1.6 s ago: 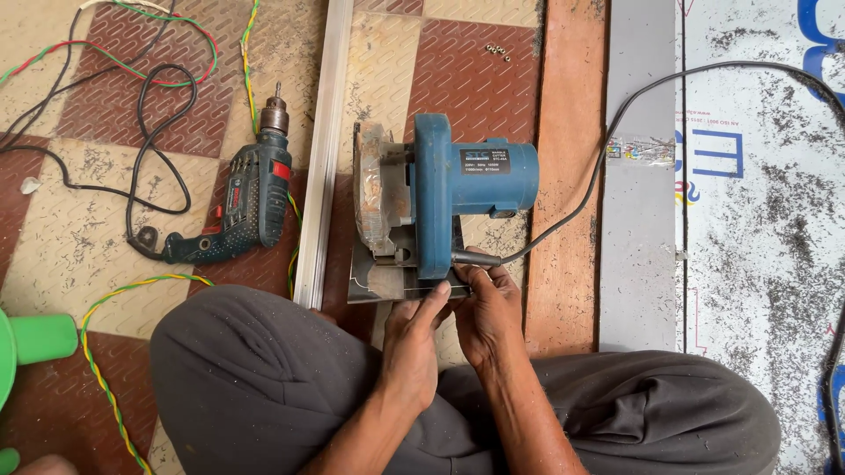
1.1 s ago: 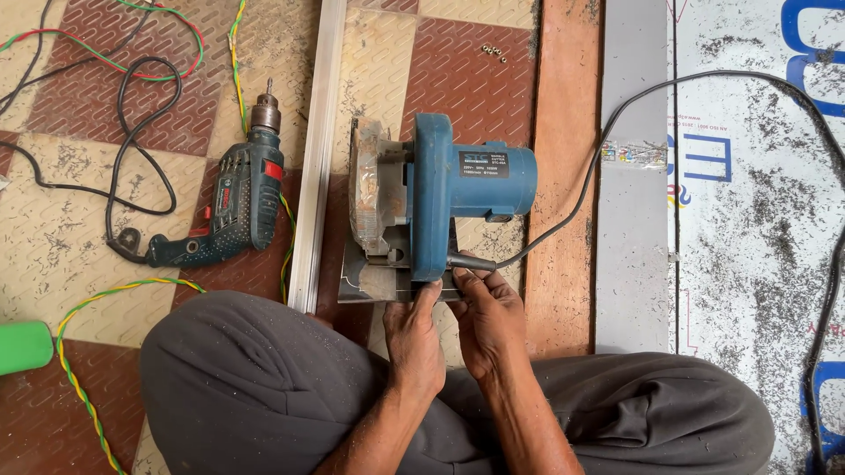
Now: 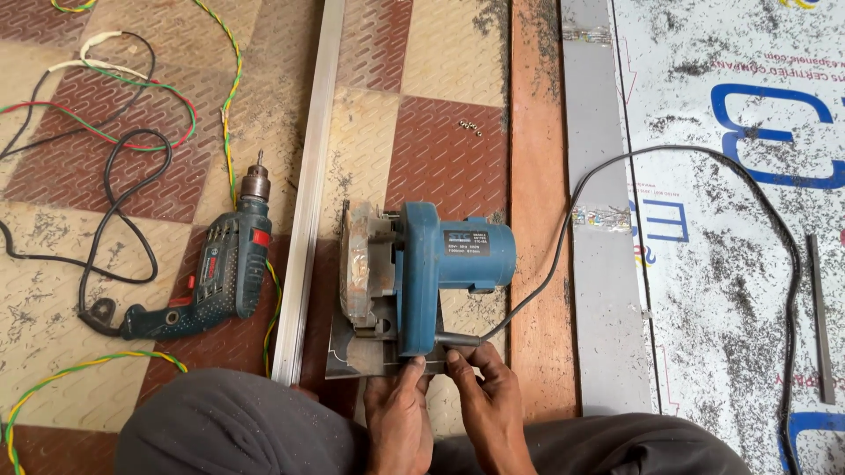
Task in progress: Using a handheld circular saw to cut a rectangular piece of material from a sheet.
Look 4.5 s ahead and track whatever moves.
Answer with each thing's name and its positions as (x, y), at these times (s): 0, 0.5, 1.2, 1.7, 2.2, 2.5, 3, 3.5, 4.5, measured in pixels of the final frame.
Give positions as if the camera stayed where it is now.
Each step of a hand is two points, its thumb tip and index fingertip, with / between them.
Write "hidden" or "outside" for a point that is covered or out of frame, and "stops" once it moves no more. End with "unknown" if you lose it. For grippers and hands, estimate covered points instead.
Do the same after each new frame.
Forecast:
blue circular saw with black base plate: (420, 274) (425, 263) (430, 265) (424, 293) (416, 286) stops
left hand: (415, 356)/(411, 343) (417, 399)/(406, 381) (425, 350)/(429, 346) (422, 381)/(415, 374) (413, 371)/(406, 369) (410, 369)/(409, 368) (406, 363)/(409, 357) (407, 363)/(412, 354) (407, 363)/(414, 363)
right hand: (452, 356)/(445, 354) (499, 152)/(500, 145) (553, 138)/(550, 142) (474, 386)/(470, 376) (436, 334)/(431, 319) stops

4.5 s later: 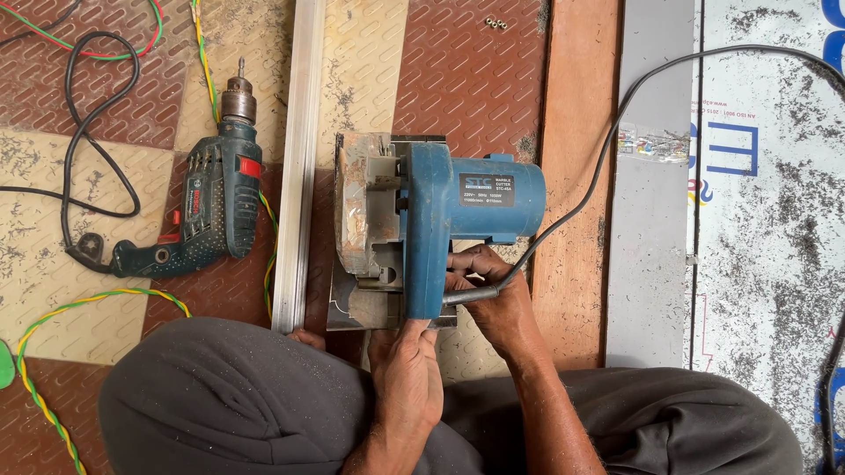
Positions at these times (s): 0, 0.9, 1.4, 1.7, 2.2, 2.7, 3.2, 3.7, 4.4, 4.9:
blue circular saw with black base plate: (428, 222) (425, 221) (426, 218) (425, 217) (422, 218) (422, 227) (425, 224) (437, 225) (443, 221) (446, 222)
left hand: (417, 309)/(426, 309) (418, 308)/(424, 307) (418, 305)/(421, 301) (421, 305)/(422, 302) (420, 312)/(414, 311) (420, 318)/(407, 317) (421, 311)/(409, 317) (431, 313)/(424, 300) (436, 309)/(437, 300) (439, 311)/(438, 297)
right hand: (443, 278)/(441, 265) (438, 279)/(440, 273) (461, 263)/(442, 255) (461, 265)/(441, 260) (478, 271)/(457, 281) (465, 285)/(461, 301) (441, 300)/(447, 263) (443, 297)/(457, 269) (447, 294)/(472, 268) (448, 288)/(478, 272)

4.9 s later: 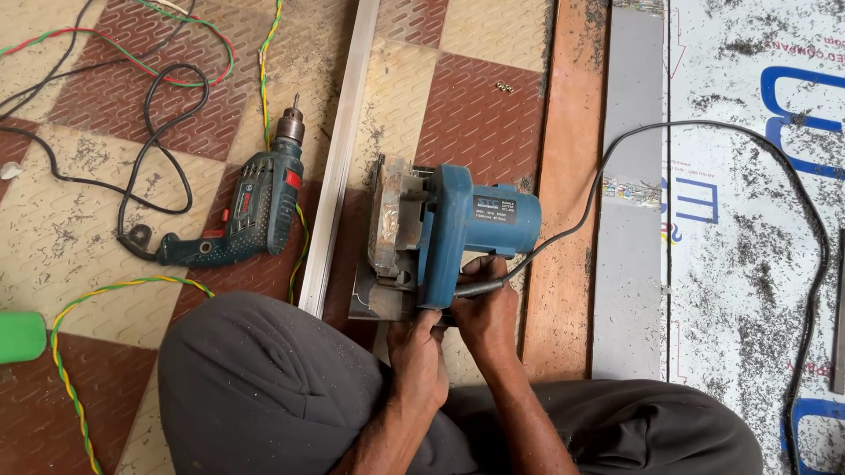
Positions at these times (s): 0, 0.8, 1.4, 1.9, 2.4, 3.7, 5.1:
blue circular saw with black base plate: (445, 234) (443, 239) (446, 239) (442, 244) (444, 239) (488, 224) (533, 255)
left hand: (434, 310)/(433, 299) (431, 311)/(420, 301) (434, 313)/(430, 304) (431, 317)/(420, 305) (434, 312)/(431, 304) (469, 209)/(421, 174) (510, 257)/(467, 193)
right hand: (444, 288)/(470, 274) (449, 292)/(456, 279) (440, 298)/(454, 289) (449, 298)/(455, 288) (477, 269)/(458, 268) (476, 230)/(468, 214) (547, 233)/(514, 225)

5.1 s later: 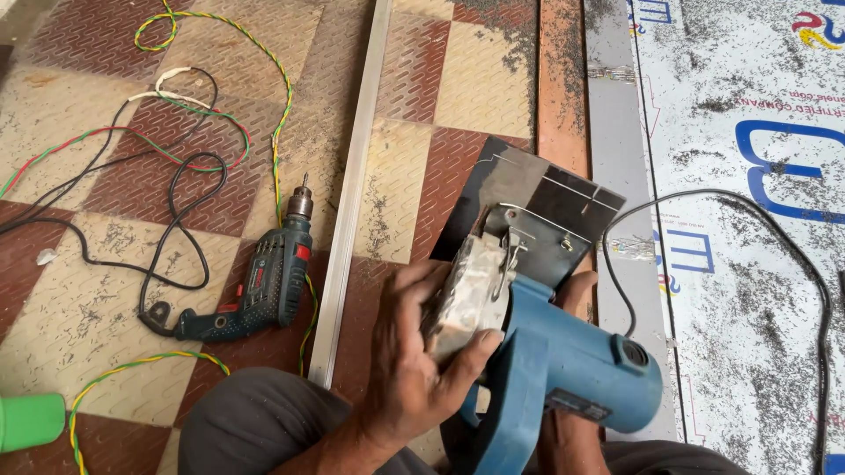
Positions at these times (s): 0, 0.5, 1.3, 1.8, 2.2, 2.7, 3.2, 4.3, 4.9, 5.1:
blue circular saw with black base plate: (522, 323) (474, 317) (451, 310) (448, 306) (449, 291) (468, 305) (476, 315) (485, 299) (473, 289) (470, 290)
left hand: (490, 339)/(448, 275) (423, 235)/(411, 252) (403, 233)/(390, 254) (401, 229)/(381, 248) (389, 228)/(373, 245) (404, 236)/(387, 251) (396, 173)/(401, 187) (432, 210)/(419, 208) (460, 205)/(442, 215) (454, 206)/(431, 225)
right hand: (538, 295)/(505, 289) (507, 315)/(474, 312) (456, 344)/(433, 335) (439, 361)/(419, 345) (469, 409)/(460, 420) (550, 322)/(524, 324) (547, 300)/(527, 310) (563, 299)/(541, 316) (555, 294)/(528, 304) (553, 294)/(525, 303)

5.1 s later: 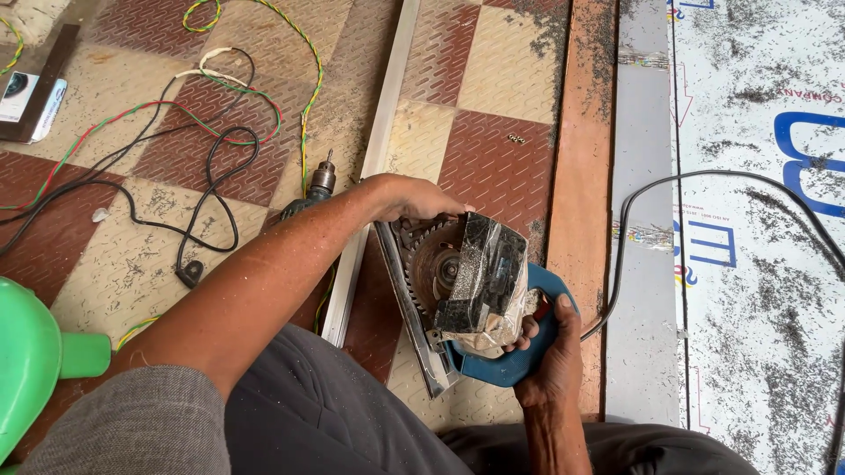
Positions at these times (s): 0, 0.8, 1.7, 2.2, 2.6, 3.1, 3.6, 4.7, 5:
blue circular saw with black base plate: (481, 290) (476, 289) (480, 291) (477, 291) (477, 280) (477, 280) (475, 278) (529, 344) (537, 395)
left hand: (471, 206)/(450, 223) (554, 242)/(507, 220) (549, 255)/(542, 209) (563, 249)/(540, 214) (421, 218)/(393, 226) (423, 255)/(410, 265) (420, 252)/(411, 265) (445, 252)/(460, 258) (469, 252)/(471, 283)
right hand: (563, 298)/(534, 306) (554, 289)/(538, 297) (569, 290)/(538, 284) (566, 295)/(533, 291) (554, 294)/(531, 304) (554, 301)/(534, 306) (549, 298)/(536, 309) (773, 330)/(741, 294) (632, 281)/(625, 257)

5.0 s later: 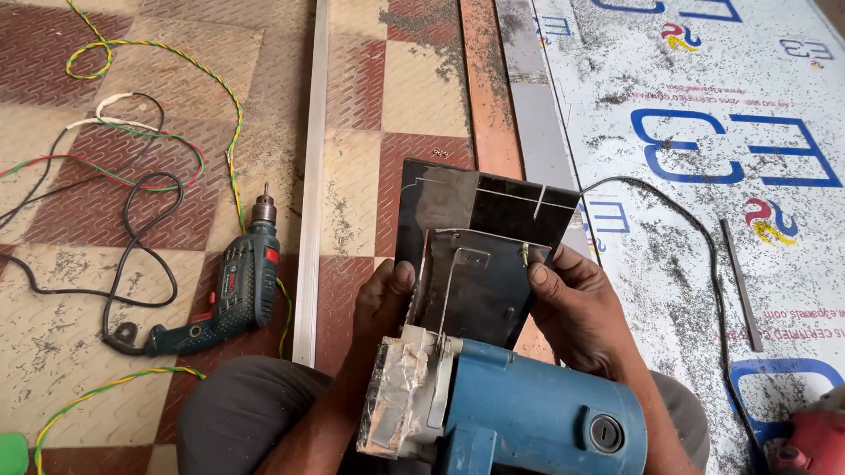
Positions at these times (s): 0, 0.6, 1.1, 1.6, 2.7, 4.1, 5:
blue circular saw with black base plate: (482, 376) (472, 349) (448, 340) (449, 354) (439, 228) (461, 226) (504, 244)
left hand: (404, 264)/(409, 292) (397, 278)/(405, 308) (375, 277)/(385, 293) (395, 281)/(381, 254) (425, 253)/(410, 234) (408, 131)/(399, 140) (424, 461)/(407, 462)
right hand: (538, 267)/(530, 249) (489, 260)/(476, 256) (463, 257)/(462, 261) (458, 266)/(456, 273) (416, 203)/(412, 198) (498, 285)/(486, 273) (560, 273)/(546, 279)

